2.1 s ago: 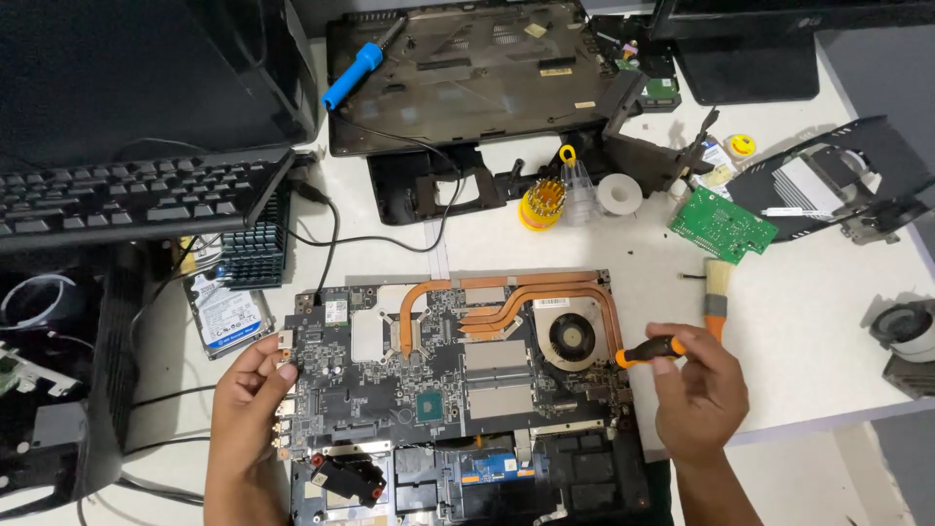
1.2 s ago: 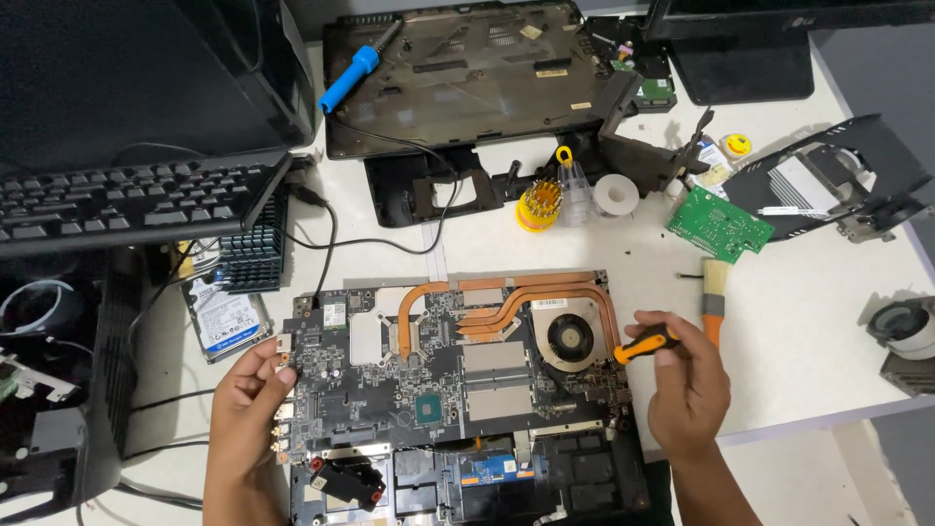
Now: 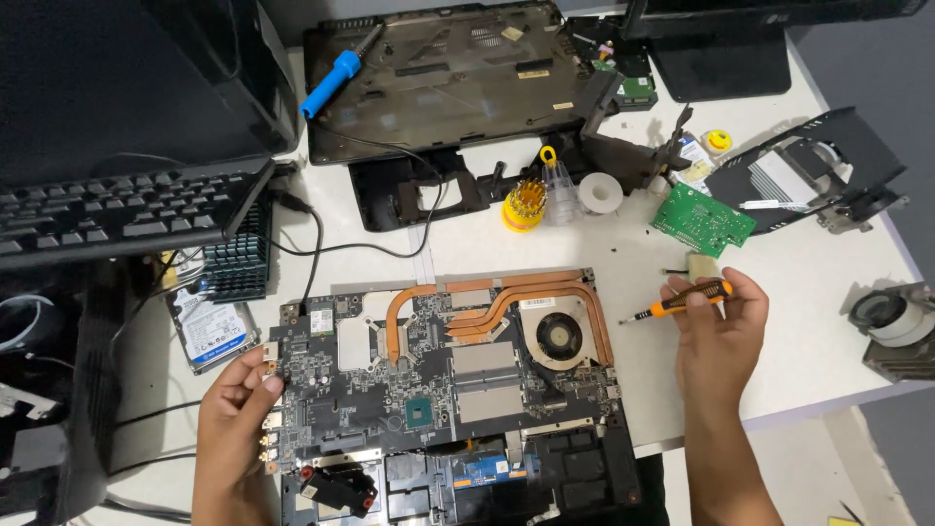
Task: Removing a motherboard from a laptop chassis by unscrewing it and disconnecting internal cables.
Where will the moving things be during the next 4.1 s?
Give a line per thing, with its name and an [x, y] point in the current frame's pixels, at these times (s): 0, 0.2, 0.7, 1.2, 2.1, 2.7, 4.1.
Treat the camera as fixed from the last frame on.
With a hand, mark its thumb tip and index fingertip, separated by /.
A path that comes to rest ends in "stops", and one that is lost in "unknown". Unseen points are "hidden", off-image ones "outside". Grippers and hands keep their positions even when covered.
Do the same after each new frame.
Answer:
orange and black screwdriver: [681, 302] [694, 296] [631, 319] [681, 245] [667, 245] [625, 329] [627, 325]
tiny black screw: [621, 323] [622, 280] stops
right hand: [698, 298]/[727, 273] [708, 300]/[739, 290] [652, 349]/[629, 307] [683, 258]/[676, 232] [669, 259]/[657, 222] [599, 330]/[603, 305] [594, 333]/[604, 315]

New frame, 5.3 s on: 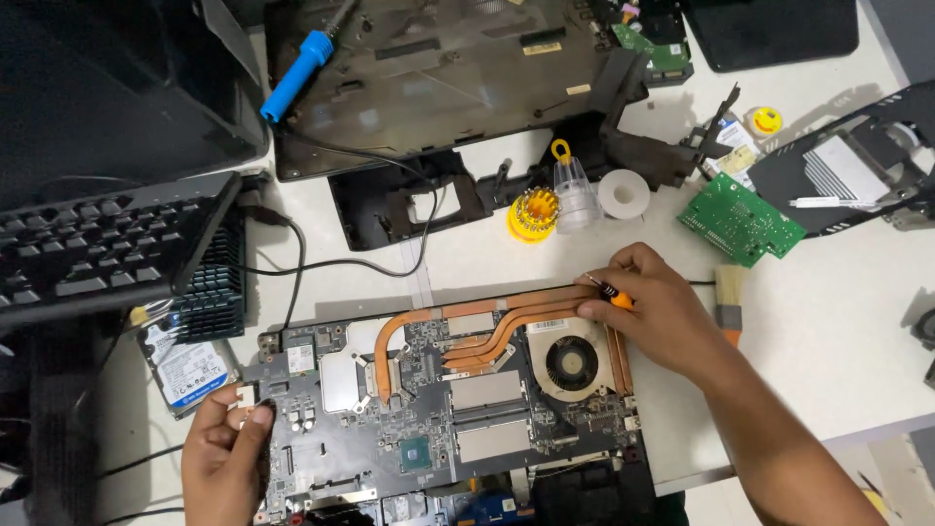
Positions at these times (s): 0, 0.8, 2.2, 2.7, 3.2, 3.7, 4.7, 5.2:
laptop motherboard with fan and copper heat pipes: [434, 402] [433, 407] [431, 392] [435, 395] [429, 393] [432, 395] [450, 392] [457, 404]
orange and black screwdriver: [615, 295] [604, 289] [660, 338] [658, 346] [653, 344] [656, 345] [667, 325] [651, 333]
left hand: [262, 415]/[252, 390] [255, 433]/[240, 406] [253, 418]/[240, 389] [249, 423]/[238, 395] [253, 415]/[238, 373] [250, 417]/[238, 376] [243, 438]/[239, 388] [246, 461]/[247, 407]
right hand: [585, 313]/[585, 285] [576, 311]/[582, 273] [624, 351]/[625, 297] [620, 363]/[627, 304] [624, 356]/[615, 322] [623, 357]/[616, 325] [637, 335]/[630, 297] [628, 338]/[620, 304]

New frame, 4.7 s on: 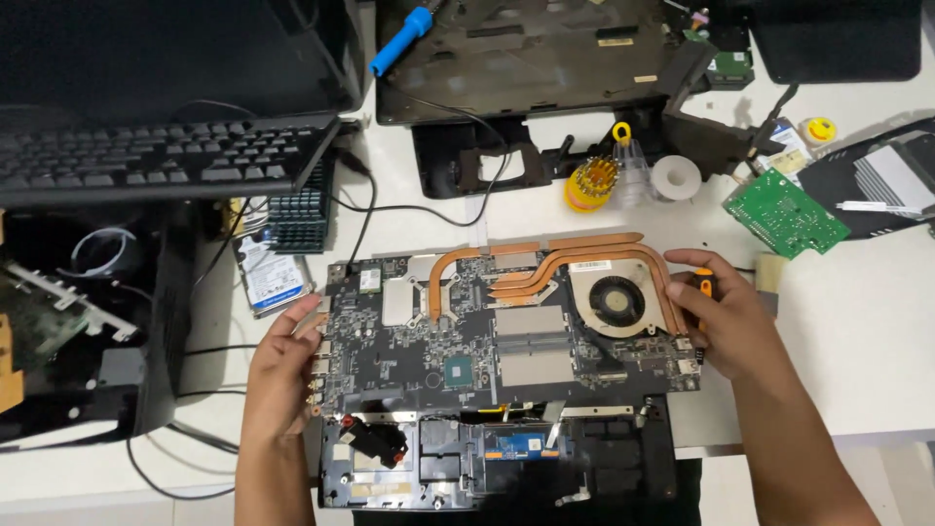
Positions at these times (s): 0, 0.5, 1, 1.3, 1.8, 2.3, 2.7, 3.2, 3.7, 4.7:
laptop motherboard with fan and copper heat pipes: [494, 327] [500, 338] [496, 348] [498, 343] [489, 329] [490, 335] [499, 332] [482, 337] stops
orange and black screwdriver: [704, 283] [688, 294] [676, 298] [675, 298] [676, 296] [681, 285] [679, 290] [590, 322] [493, 357] [453, 358]
small black laptop speaker with red grommets and cable: [374, 440] [374, 440] [374, 440] [374, 440] [374, 440] [374, 440] [394, 403] [335, 401] [296, 401] [296, 401]
left hand: [317, 337]/[317, 298] [318, 356]/[322, 315] [326, 355]/[330, 328] [305, 342]/[318, 313] [313, 362]/[302, 313] [328, 434]/[292, 337] [366, 440]/[359, 388] [336, 413]/[335, 398] [365, 435]/[362, 425] [373, 441]/[370, 440]
right hand: [675, 290]/[670, 257] [665, 295]/[660, 268] [647, 300]/[647, 289] [646, 296]/[650, 284] [645, 292]/[650, 262] [654, 278]/[648, 248] [651, 284]/[660, 246] [699, 268]/[692, 274] [512, 293]/[491, 324] [445, 394]/[443, 346]

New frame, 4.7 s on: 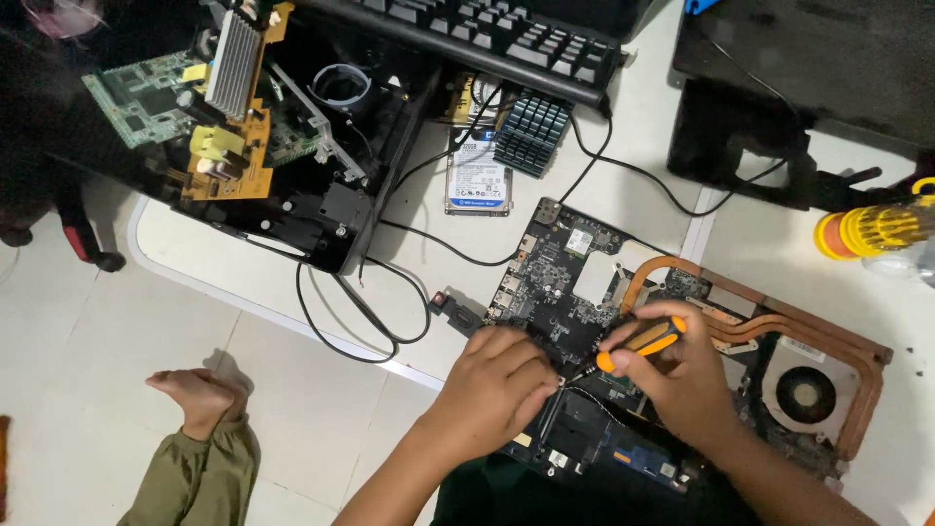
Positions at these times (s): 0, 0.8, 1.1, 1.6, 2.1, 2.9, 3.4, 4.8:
orange and black screwdriver: [637, 345] [764, 396] [727, 453] [720, 428] [714, 423] [690, 422] [668, 442] [677, 465]
left hand: [553, 392]/[545, 387] [646, 430]/[645, 423] [652, 435]/[654, 429] [649, 430]/[647, 421] [648, 426]/[655, 420] [656, 413]/[650, 411] [646, 421]/[649, 417] [647, 422]/[644, 423]
right hand: [613, 374]/[631, 328] [747, 413]/[739, 350] [708, 488]/[715, 424] [717, 446]/[712, 415] [712, 442]/[708, 412] [665, 440]/[697, 410] [685, 443]/[666, 427] [695, 444]/[695, 433]

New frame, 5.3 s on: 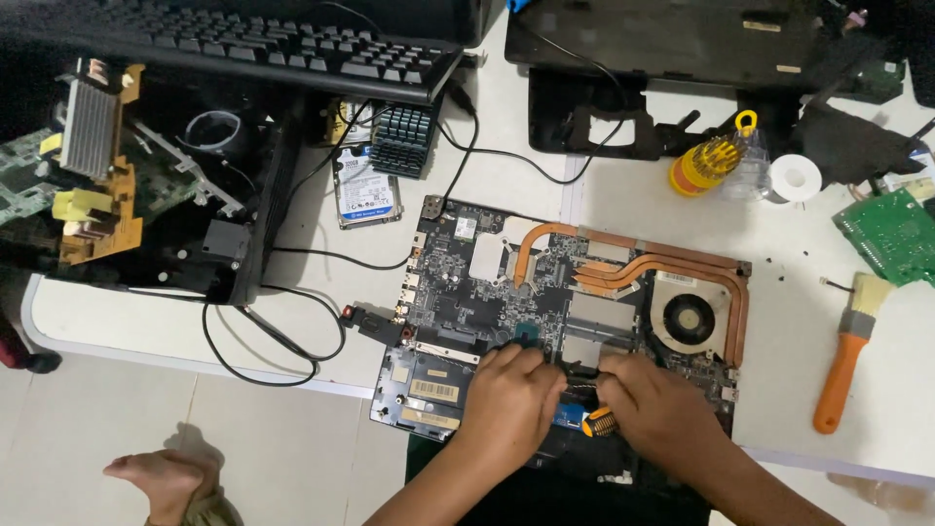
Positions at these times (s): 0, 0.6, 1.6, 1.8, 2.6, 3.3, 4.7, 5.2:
orange and black screwdriver: [599, 422] [596, 436] [584, 434] [584, 438] [596, 422] [602, 432] [607, 435] [703, 389]
right hand: [608, 395]/[609, 383] [612, 419]/[607, 398] [608, 422]/[595, 386] [605, 429]/[590, 383] [614, 428]/[591, 383] [613, 416]/[591, 386] [618, 413]/[593, 384] [698, 408]/[685, 378]

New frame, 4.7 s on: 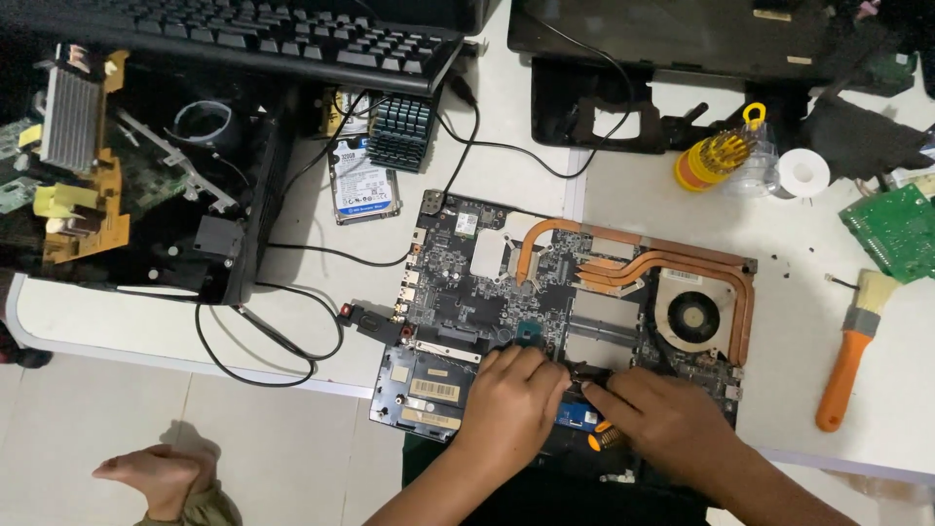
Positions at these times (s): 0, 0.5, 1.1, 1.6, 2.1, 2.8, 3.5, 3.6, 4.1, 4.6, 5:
orange and black screwdriver: [605, 437] [703, 391] [761, 407] [766, 348] [768, 352] [778, 344] [791, 342] [794, 340] [799, 335] [802, 324] [794, 316]
left hand: [558, 381]/[559, 379] [561, 384]/[567, 377] [600, 388]/[600, 388] [481, 313]/[472, 293] [421, 296]/[397, 275] [405, 284]/[395, 239] [408, 282]/[394, 220] [407, 280]/[397, 227] [401, 264]/[413, 218] [397, 282]/[404, 239] [387, 264]/[401, 230]
right hand: [616, 414]/[592, 385] [697, 410]/[685, 379] [745, 418]/[736, 395] [740, 342]/[762, 305] [731, 341]/[757, 314] [736, 336]/[756, 323] [747, 337]/[760, 316] [748, 335]/[754, 313] [754, 332]/[745, 306] [757, 321]/[752, 294] [755, 317]/[744, 291]

